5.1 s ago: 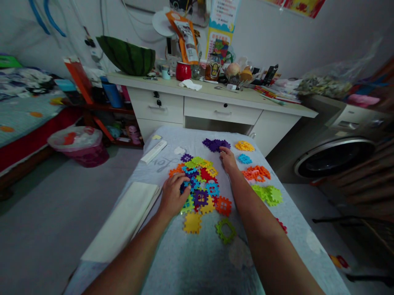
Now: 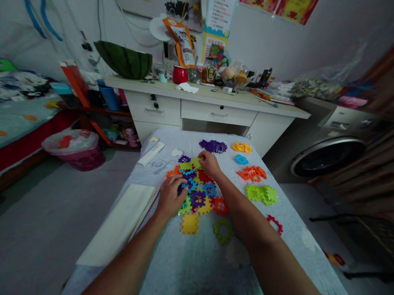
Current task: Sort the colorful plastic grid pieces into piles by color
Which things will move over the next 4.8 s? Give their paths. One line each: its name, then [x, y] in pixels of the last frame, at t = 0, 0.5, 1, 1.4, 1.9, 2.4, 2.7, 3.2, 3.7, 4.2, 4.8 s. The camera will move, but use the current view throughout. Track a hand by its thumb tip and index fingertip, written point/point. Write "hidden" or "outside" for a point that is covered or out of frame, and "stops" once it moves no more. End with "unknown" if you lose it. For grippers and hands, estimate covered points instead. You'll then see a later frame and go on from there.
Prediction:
lime green grid piece: [197, 162] [240, 179] [271, 199] [278, 205] [278, 205] [278, 205] hidden hidden hidden hidden hidden
orange grid frame piece: [220, 206] [220, 206] [220, 206] [220, 206] [221, 201] [227, 188] [249, 175] [259, 174] stops
light blue grid piece: [209, 189] [209, 189] [209, 189] [209, 189] [209, 189] [209, 189] [209, 189] [209, 189] [209, 189] [211, 190] [220, 183]
right hand: [202, 162]/[198, 158] [241, 176]/[239, 168] [268, 198]/[260, 195] [247, 193]/[242, 191] [224, 206]/[219, 199] [231, 194]/[230, 183] [248, 179]/[247, 171] [268, 171]/[267, 166] [226, 187]/[223, 182] [212, 196]/[209, 190] [226, 181]/[222, 183]

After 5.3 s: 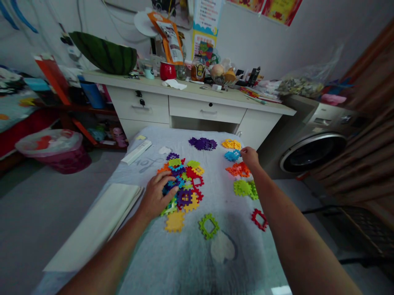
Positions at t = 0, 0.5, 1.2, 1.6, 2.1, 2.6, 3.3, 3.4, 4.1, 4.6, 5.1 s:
yellow grid window piece: [198, 170] [198, 170] [199, 172] [199, 173] [214, 157] [228, 143] stops
white remote control: [137, 152] [137, 152] [137, 152] [139, 150] [141, 150] [144, 153] [148, 157] [147, 158] [146, 157] stops
lime green solid grid piece: [193, 165] [193, 165] [193, 165] [193, 165] [193, 165] [193, 165] [193, 165] [193, 165] [192, 164] [196, 164] [215, 160]
left hand: [176, 187]/[175, 181] [172, 184]/[172, 179] [161, 185]/[161, 177] [144, 161]/[136, 152] [148, 156]/[138, 154] unknown
right hand: [242, 153]/[240, 153] [225, 158]/[223, 156] [201, 177]/[200, 169] [201, 178]/[201, 170] [216, 163]/[215, 156] [231, 147]/[232, 144] [207, 155]/[205, 151] [204, 158]/[202, 154] [192, 168]/[193, 164] [195, 167]/[196, 160] [214, 165]/[216, 156]

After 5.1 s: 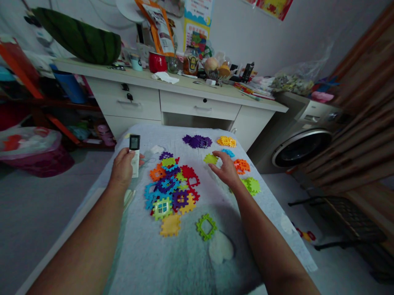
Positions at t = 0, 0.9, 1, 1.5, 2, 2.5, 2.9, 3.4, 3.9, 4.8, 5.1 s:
lime green solid grid piece: [211, 159] [251, 186] [250, 187] [248, 187] [246, 186] [246, 186] [246, 186] [246, 186] hidden hidden hidden
red solid grid piece: [188, 172] [188, 172] [188, 172] [188, 172] [188, 172] [188, 172] [189, 172] [213, 171] [242, 176] [249, 185] [249, 185]
left hand: [136, 153]/[137, 153] [131, 155]/[133, 152] [132, 155]/[133, 152] [133, 154]/[134, 152] [131, 154]/[133, 153] [132, 154]/[134, 153] [132, 154]/[134, 153] [132, 154]/[133, 151] [133, 153]/[134, 151] [132, 153]/[133, 150] [124, 154]/[127, 148]
right hand: [210, 164]/[212, 155] [246, 188]/[246, 181] [245, 189]/[245, 182] [225, 184]/[224, 177] [199, 184]/[198, 177] [190, 183]/[189, 170] [188, 179]/[188, 165] [210, 178]/[211, 168] [241, 182]/[241, 169] [247, 191]/[248, 180] [248, 192]/[249, 181]

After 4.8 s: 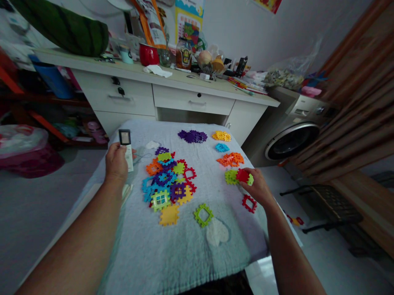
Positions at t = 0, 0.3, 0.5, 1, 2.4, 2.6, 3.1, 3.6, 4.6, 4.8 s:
white remote control: [126, 151] [122, 149] [122, 149] [125, 150] [121, 144] [122, 146] [127, 149] [128, 151] [117, 144] [121, 143]
red solid grid piece: [243, 175] [243, 176] [241, 176] [239, 176] [242, 175] [241, 176] [239, 177] [239, 176] [249, 182] [249, 183]
left hand: [126, 148]/[127, 145] [119, 149]/[121, 143] [120, 148]/[121, 144] [125, 148]/[126, 145] [128, 150]/[113, 140] [125, 148]/[116, 139] [127, 148]/[123, 140] [128, 148]/[128, 142] [123, 148]/[114, 139] [128, 149]/[116, 139]
right hand: [241, 181]/[242, 171] [242, 182]/[243, 172] [240, 181]/[241, 170] [238, 182]/[239, 171] [242, 181]/[243, 170] [241, 182]/[242, 172] [239, 182]/[240, 172] [239, 181]/[240, 172] [249, 189]/[250, 178] [249, 190]/[250, 178]

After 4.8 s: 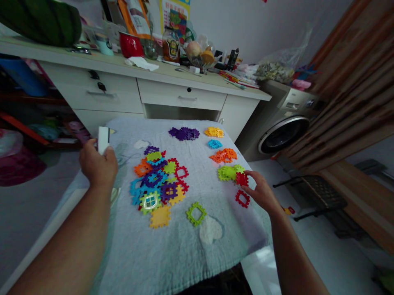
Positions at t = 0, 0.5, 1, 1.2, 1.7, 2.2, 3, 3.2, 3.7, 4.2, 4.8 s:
white remote control: [103, 144] [107, 144] [110, 150] [111, 150] [108, 145] [118, 149] stops
red solid grid piece: [242, 179] [240, 178] [240, 185] [244, 194] [241, 195] stops
lime green toothed grid tile: [170, 167] [170, 167] [170, 167] [170, 167] [170, 167] [170, 167] [174, 165] [173, 166] [173, 167] [174, 167] [176, 161]
left hand: [112, 150]/[98, 140] [113, 158]/[100, 142] [112, 160]/[104, 148] [116, 160]/[105, 150] [109, 155]/[93, 141] [122, 148]/[115, 144] [119, 148]/[119, 145] stops
right hand: [243, 185]/[243, 174] [241, 185]/[240, 173] [241, 191]/[241, 180] [244, 199]/[245, 188] [230, 191]/[229, 179] [177, 171]/[173, 163] [177, 173]/[173, 159] [177, 174]/[173, 160] [177, 175]/[173, 161] [178, 174]/[175, 157] [180, 167]/[179, 155]

